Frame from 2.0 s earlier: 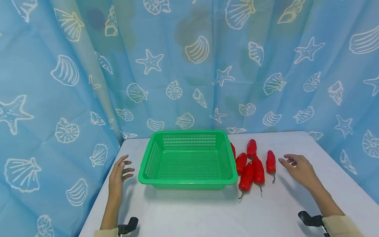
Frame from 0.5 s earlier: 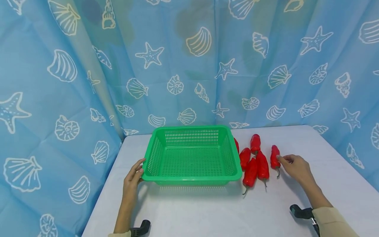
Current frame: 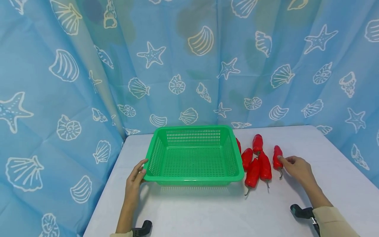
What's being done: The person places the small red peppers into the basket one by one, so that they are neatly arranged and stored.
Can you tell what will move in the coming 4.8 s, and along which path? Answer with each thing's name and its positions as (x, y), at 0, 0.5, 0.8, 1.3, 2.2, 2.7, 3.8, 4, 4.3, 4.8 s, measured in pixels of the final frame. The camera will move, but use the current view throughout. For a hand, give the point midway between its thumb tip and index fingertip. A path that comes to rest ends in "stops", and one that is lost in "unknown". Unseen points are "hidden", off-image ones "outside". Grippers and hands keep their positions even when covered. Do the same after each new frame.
small red pepper: (278, 158) (277, 157) (277, 157) (276, 156) (277, 152) (274, 148) (259, 143) (256, 143) (253, 141) (245, 140)
right hand: (283, 159) (281, 158) (281, 158) (280, 158) (283, 151) (280, 147) (264, 142) (260, 142) (256, 142) (248, 141)

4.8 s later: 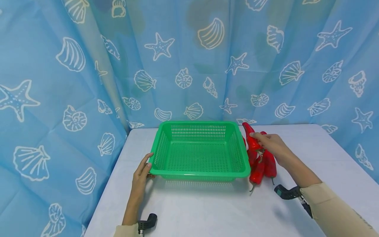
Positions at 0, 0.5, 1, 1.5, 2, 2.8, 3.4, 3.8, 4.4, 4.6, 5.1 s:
small red pepper: (252, 137) (244, 136) (236, 131) (231, 131) (223, 132) (211, 139) (203, 139) (195, 139) (187, 139) (185, 140) (179, 141)
right hand: (254, 139) (247, 138) (241, 131) (233, 131) (227, 131) (216, 138) (209, 138) (200, 138) (193, 138) (191, 139) (185, 140)

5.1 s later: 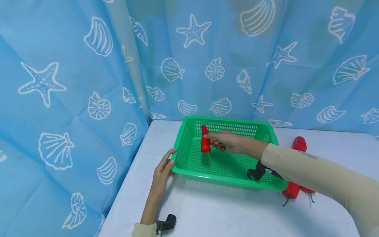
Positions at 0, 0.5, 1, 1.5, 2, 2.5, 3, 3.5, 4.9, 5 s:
small red pepper: (205, 140) (200, 141) (198, 145) (197, 147) (197, 149) (194, 152) stops
right hand: (211, 139) (206, 141) (203, 145) (203, 146) (202, 148) (198, 152) (203, 151) (210, 143) (266, 136) (270, 138)

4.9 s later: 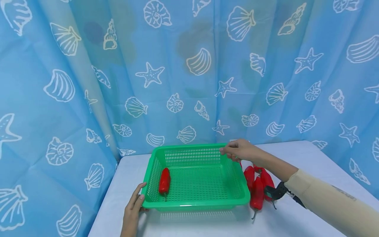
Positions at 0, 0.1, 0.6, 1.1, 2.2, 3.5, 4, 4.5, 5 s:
small red pepper: (267, 183) (267, 183) (267, 183) (267, 183) (267, 183) (270, 187) (272, 185) (272, 182) (268, 175)
right hand: (224, 152) (227, 153) (242, 153) (255, 159) (269, 166) (268, 173) (270, 170) (270, 167) (264, 160)

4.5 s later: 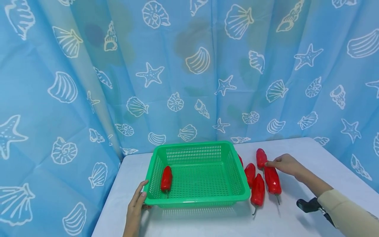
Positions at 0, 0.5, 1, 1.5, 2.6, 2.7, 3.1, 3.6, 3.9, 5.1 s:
small red pepper: (272, 179) (268, 172) (255, 167) (240, 162) (215, 160) (213, 160) (207, 160) (202, 160) (199, 161) (186, 165)
right hand: (270, 164) (264, 157) (250, 152) (236, 147) (211, 146) (210, 146) (204, 146) (199, 147) (197, 148) (186, 153)

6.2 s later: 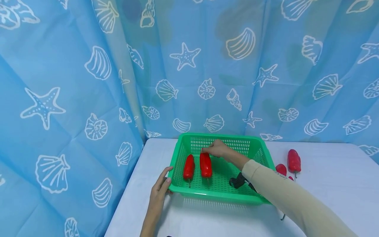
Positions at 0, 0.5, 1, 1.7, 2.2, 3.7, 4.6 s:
small red pepper: (205, 164) (202, 167) (201, 169) stops
right hand: (208, 152) (206, 154) (204, 155) (204, 156) (205, 154) (235, 144) (258, 148)

